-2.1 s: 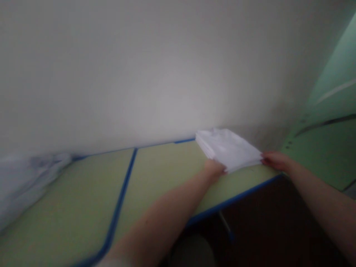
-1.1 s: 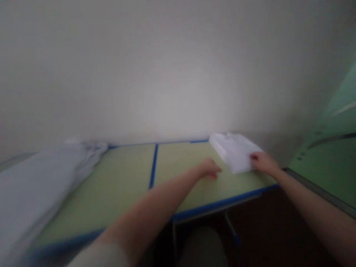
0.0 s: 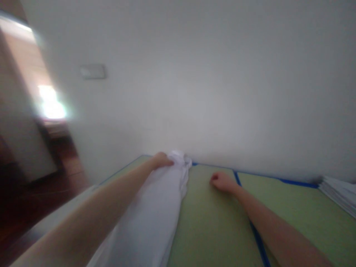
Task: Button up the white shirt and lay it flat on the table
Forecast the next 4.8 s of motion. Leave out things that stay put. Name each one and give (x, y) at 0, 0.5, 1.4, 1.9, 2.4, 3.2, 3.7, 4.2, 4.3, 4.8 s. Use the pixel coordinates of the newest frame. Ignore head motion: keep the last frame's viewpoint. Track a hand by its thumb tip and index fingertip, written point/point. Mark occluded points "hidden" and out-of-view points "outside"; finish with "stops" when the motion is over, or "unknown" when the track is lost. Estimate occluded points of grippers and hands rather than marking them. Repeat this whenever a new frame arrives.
white button-up shirt: (151, 215) (150, 237) outside (268, 262) (253, 252) (239, 247) (248, 246) (231, 231) stops
left hand: (174, 165)/(169, 162) (188, 150)/(193, 153) unknown
right hand: (213, 183)/(213, 183) (206, 173)/(206, 172) outside unknown

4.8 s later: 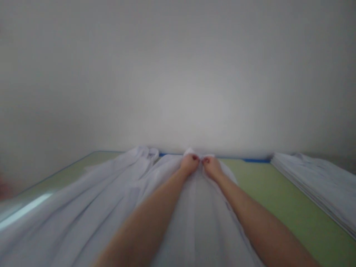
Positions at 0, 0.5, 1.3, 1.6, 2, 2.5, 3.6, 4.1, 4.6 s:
white button-up shirt: (200, 217) (200, 216) (200, 219) (201, 219) (201, 219) (199, 220) (200, 221) (201, 221) (202, 226)
left hand: (199, 161)/(199, 163) (199, 161)/(200, 165) (203, 162)/(203, 165) (202, 163)/(203, 164) (200, 162)/(202, 163) (204, 160)/(205, 164) (204, 161)/(206, 161) (199, 160)/(199, 161) (200, 177)/(199, 178)
right hand: (203, 161)/(202, 162) (208, 158)/(207, 163) (204, 160)/(205, 165) (204, 162)/(205, 166) (204, 162)/(202, 166) (204, 163)/(203, 163) (208, 161)/(208, 165) (207, 177)/(210, 175) (216, 177)/(217, 176)

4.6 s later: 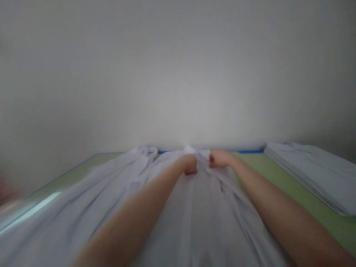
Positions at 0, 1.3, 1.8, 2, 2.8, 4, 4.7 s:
right hand: (211, 168)/(213, 168) (202, 166)/(204, 168) (204, 166)/(202, 170) (204, 165)/(202, 170) (206, 170)/(200, 172) (203, 168)/(203, 168) (201, 167)/(202, 167)

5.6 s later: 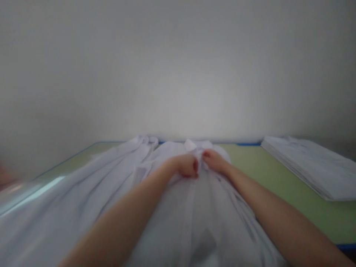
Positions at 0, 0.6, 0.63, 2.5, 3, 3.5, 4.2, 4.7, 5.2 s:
white button-up shirt: (197, 205) (203, 211) (203, 211) (201, 201) stops
left hand: (196, 176)/(195, 175) (192, 186)/(192, 187) (192, 186)/(191, 187) (201, 161)/(200, 165) (203, 163)/(202, 165) (202, 164)/(202, 167) (204, 165)/(204, 166) stops
right hand: (204, 158)/(202, 160) (228, 171)/(228, 174) (230, 171)/(230, 175) (208, 159)/(208, 161) (206, 160)/(207, 163) (209, 161)/(209, 163) (207, 164)/(203, 165) stops

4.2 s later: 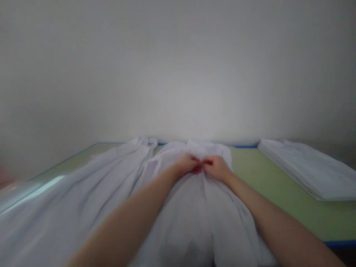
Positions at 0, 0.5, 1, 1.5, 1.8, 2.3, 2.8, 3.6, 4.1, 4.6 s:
white button-up shirt: (200, 202) (201, 202) (200, 201) (200, 202) (200, 202) (200, 201) (199, 201) (204, 210) stops
left hand: (201, 166)/(201, 167) (203, 166)/(202, 166) (203, 165)/(202, 166) (202, 164)/(201, 164) (201, 165)/(200, 164) (201, 162)/(201, 161) (198, 163)/(198, 163) (200, 195)/(200, 195) (200, 194)/(201, 195) (199, 193)/(199, 193)
right hand: (205, 165)/(201, 166) (204, 166)/(202, 167) (203, 165)/(202, 166) (204, 164)/(201, 163) (203, 164)/(202, 164) (204, 164)/(204, 163) (213, 175)/(215, 178) (232, 183)/(232, 185) (234, 185)/(234, 187) (254, 204)/(246, 198)

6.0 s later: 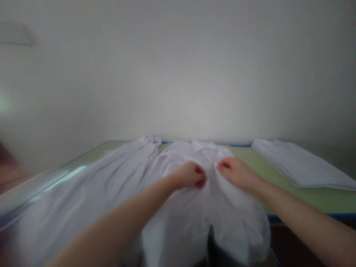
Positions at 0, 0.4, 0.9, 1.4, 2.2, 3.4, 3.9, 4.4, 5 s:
left hand: (206, 179)/(203, 184) (201, 182)/(200, 186) (205, 185)/(204, 189) (205, 187)/(204, 190) (205, 193)/(201, 188) (203, 196)/(200, 192) (202, 197)/(203, 195) (202, 192)/(202, 194) (196, 160)/(196, 159)
right hand: (217, 167)/(220, 173) (204, 181)/(205, 185) (208, 184)/(205, 186) (209, 189)/(203, 191) (211, 193)/(215, 198) (211, 196)/(209, 203) (208, 200)/(209, 205) (207, 194)/(207, 195) (221, 189)/(225, 189)

